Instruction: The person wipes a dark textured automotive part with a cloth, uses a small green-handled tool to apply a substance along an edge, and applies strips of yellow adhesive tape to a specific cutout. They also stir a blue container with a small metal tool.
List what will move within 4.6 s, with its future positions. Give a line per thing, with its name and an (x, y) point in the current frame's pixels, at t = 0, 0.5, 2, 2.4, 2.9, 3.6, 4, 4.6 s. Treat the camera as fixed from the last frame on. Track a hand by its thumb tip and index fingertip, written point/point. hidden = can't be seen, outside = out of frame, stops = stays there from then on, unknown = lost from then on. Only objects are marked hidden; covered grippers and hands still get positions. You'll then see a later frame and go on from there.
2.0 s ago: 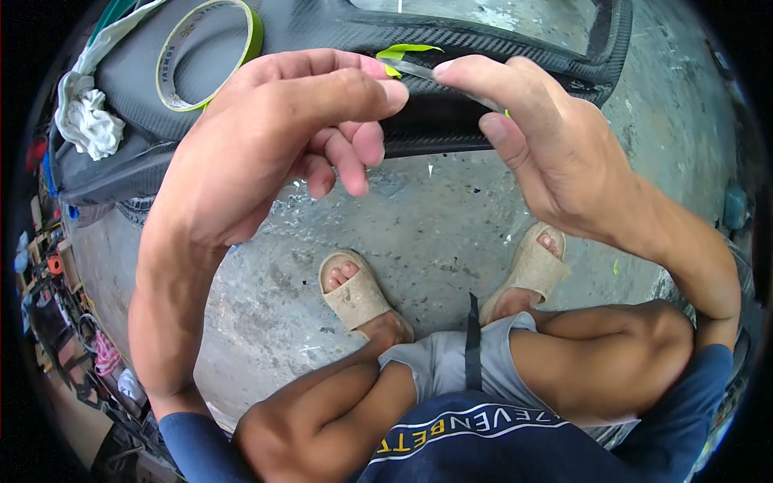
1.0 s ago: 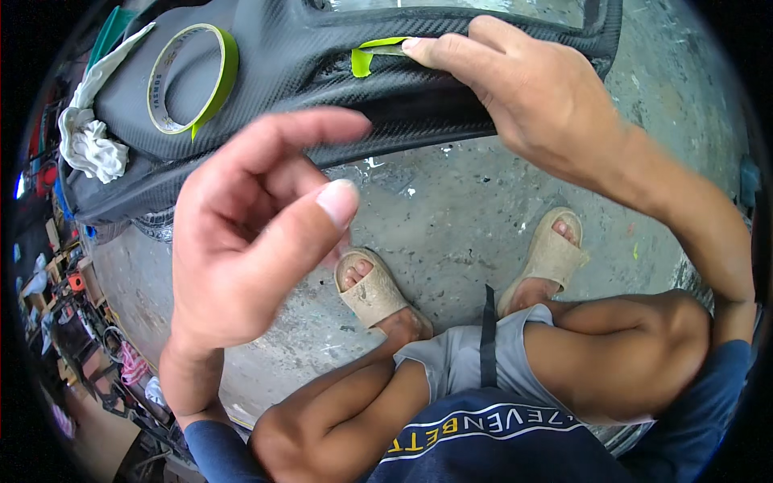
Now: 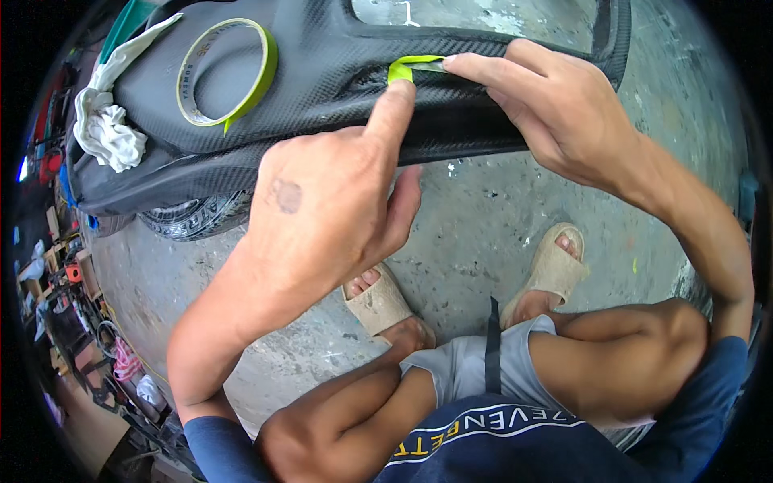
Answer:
green-handled metal tool: (432, 68) (444, 76) (471, 77) (477, 79) (484, 81) (458, 76) (466, 77) (449, 79)
strip of yellow tape: (402, 65) (402, 69) (418, 72) (406, 73) (417, 72) (414, 76) (424, 72) (417, 80)
left hand: (401, 176)/(412, 82) (382, 175)/(403, 83) (383, 195)/(413, 89) (386, 196)/(400, 81) (389, 197)/(412, 90) (390, 191)/(405, 100) (384, 183)/(404, 90) (379, 216)/(406, 155)
right hand: (507, 93)/(458, 63) (521, 109)/(464, 69) (521, 105)/(478, 72) (511, 106)/(478, 76) (511, 104)/(484, 74) (507, 95)/(471, 72) (517, 96)/(478, 71) (525, 91)/(469, 73)

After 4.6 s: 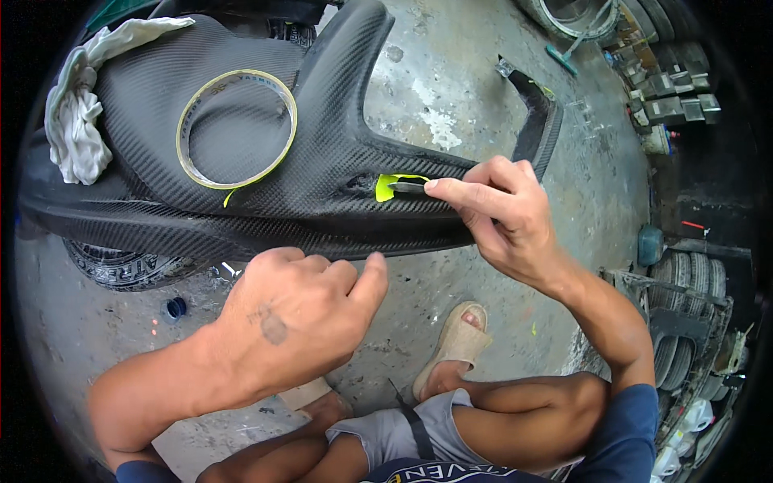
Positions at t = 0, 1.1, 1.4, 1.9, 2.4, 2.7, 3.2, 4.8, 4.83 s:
green-handled metal tool: (413, 188) (416, 188) (435, 200) (482, 166) (435, 159) (267, 136) (492, 95) (123, 173) (122, 170)
roll of yellow tape: (237, 129) (237, 129) (237, 129) (237, 129) (237, 129) (240, 128) (401, 158) hidden hidden
strip of yellow tape: (386, 184) (391, 178) (392, 180) (433, 193) (379, 289) (351, 338) (346, 349) stops
left hand: (347, 304)/(375, 253) (342, 268)/(380, 191) (345, 269)/(383, 192) (371, 289)/(425, 230) (315, 406)/(325, 403) (323, 364)/(336, 353) (332, 222)/(263, 174) (205, 290)/(184, 283) (209, 288)/(190, 281)
right hand: (470, 204)/(435, 189) (459, 218)/(437, 191) (469, 222)/(449, 198) (474, 201)/(477, 151) (430, 191)/(412, 153) (316, 126)/(292, 117) (456, 154)/(443, 131) (165, 139)/(124, 141) (162, 137)/(118, 139)

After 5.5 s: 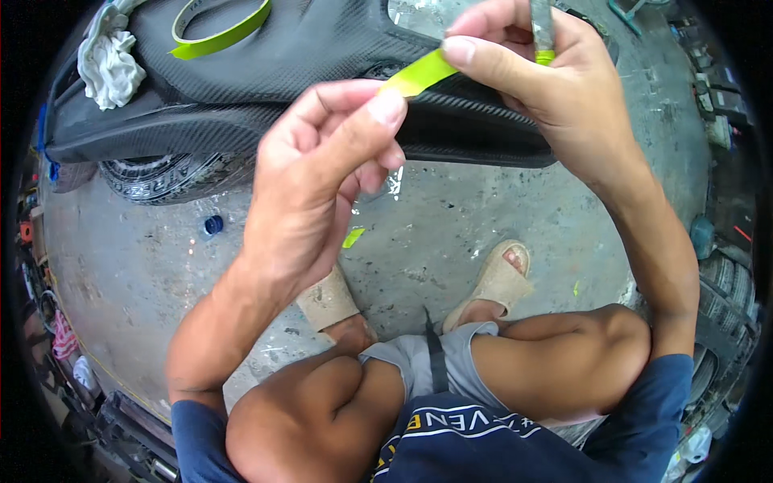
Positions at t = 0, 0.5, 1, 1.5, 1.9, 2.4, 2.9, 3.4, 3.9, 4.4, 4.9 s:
green-handled metal tool: (542, 27) (473, 18) (477, 43) (479, 73) (477, 80) (572, 60) (588, 81) (590, 104) (617, 84) (629, 70) (637, 60)
strip of yellow tape: (420, 74) (415, 86) (413, 78) (420, 80) (420, 81) (418, 80) (420, 82) (414, 85) (406, 83) stops
left hand: (386, 101)/(387, 97) (390, 163)/(406, 121) (382, 157)/(416, 90) (388, 150)/(414, 91) (399, 144)/(410, 93) (398, 151)/(423, 87) (407, 162)/(426, 88) (402, 157)/(421, 84) (408, 142)/(410, 85) (402, 144)/(418, 90) (401, 151)/(407, 82)
right hand: (448, 42)/(452, 36) (433, 65)/(439, 58) (434, 77)/(438, 62) (449, 85)/(437, 64) (453, 86)/(431, 20) (519, 78)/(507, 2) (546, 93)/(542, 39) (558, 115)/(550, 64) (597, 96)/(592, 55) (636, 59)/(630, 37) (626, 79)/(627, 57)

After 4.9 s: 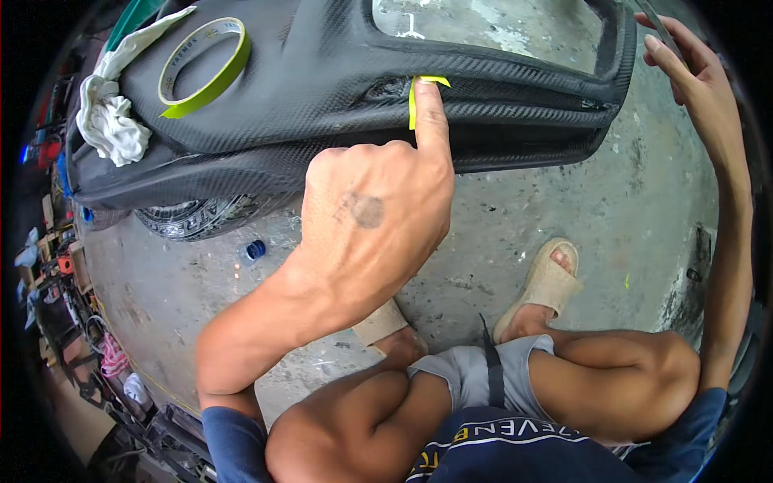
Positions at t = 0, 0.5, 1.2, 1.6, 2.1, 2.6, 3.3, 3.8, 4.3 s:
green-handled metal tool: (658, 27) (646, 26) (639, 34) (645, 46) (647, 45) (647, 56) (585, 6) hidden hidden
left hand: (424, 168)/(416, 93) (406, 163)/(405, 103) (357, 169)/(368, 101) (363, 166)/(388, 91) (323, 173)/(310, 171) (271, 200)/(268, 192) (135, 116)/(92, 108) (125, 244)/(119, 246) (271, 245)/(247, 248)
right hand: (653, 50)/(647, 24) (651, 52)/(643, 24) (646, 59)/(637, 30) (643, 64)/(634, 35) (645, 68)/(635, 39) (634, 66)/(623, 37) (623, 41)/(596, 8) unknown

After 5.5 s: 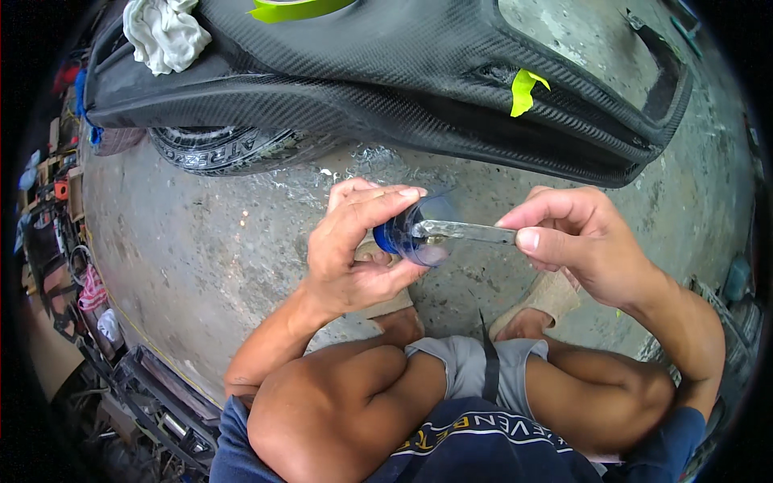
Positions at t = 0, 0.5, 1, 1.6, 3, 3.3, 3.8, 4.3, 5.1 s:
green-handled metal tool: (477, 233) (519, 247) (505, 258) (483, 212) hidden hidden hidden (481, 164) (439, 175)
small clear and blue plastic container: (408, 232) (440, 243) (434, 250) (436, 200) hidden (424, 113) (441, 141) (460, 177) (443, 173)
left hand: (434, 257)/(416, 198) (439, 278)/(456, 209) (431, 283)/(438, 217) (448, 223)/(438, 174) (416, 120)/(405, 97) (427, 111)/(403, 70) (424, 124)/(414, 90) (398, 170)/(402, 141) (365, 169)/(375, 137)
right hand: (520, 242)/(499, 233) (528, 274)/(493, 242) (537, 264)/(518, 254) (494, 219)/(489, 210) (500, 111)/(496, 94) (504, 111)/(501, 94) (507, 113)/(511, 95) (486, 168)/(478, 159) (464, 193)/(460, 178)

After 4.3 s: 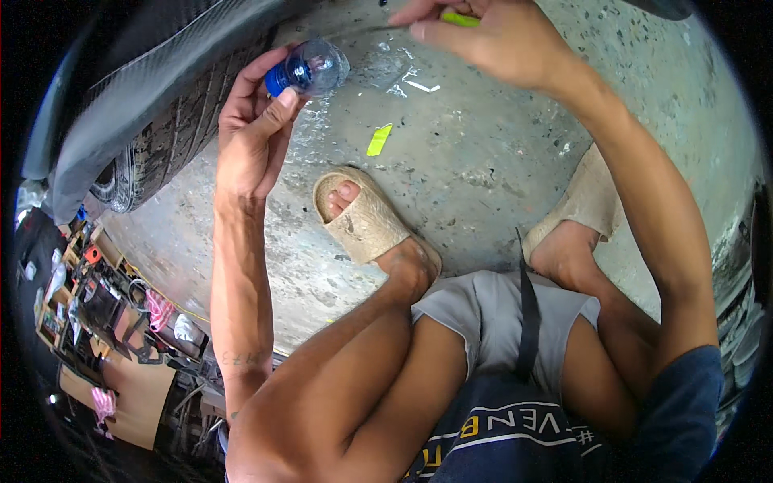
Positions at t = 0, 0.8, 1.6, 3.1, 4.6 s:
green-handled metal tool: (411, 24) (300, 78) (372, 101) (659, 114) (646, 108)
small clear and blue plastic container: (306, 70) (274, 85) (266, 101) (237, 177) (232, 185)
left hand: (290, 91)/(283, 52) (246, 115)/(246, 70) (244, 121)/(255, 94) (238, 170)/(217, 184) (93, 213)/(75, 217)
right hand: (419, 27)/(404, 18) (366, 82)/(334, 64) (400, 109)/(383, 101) (679, 132)/(658, 100) (664, 127)/(656, 110)

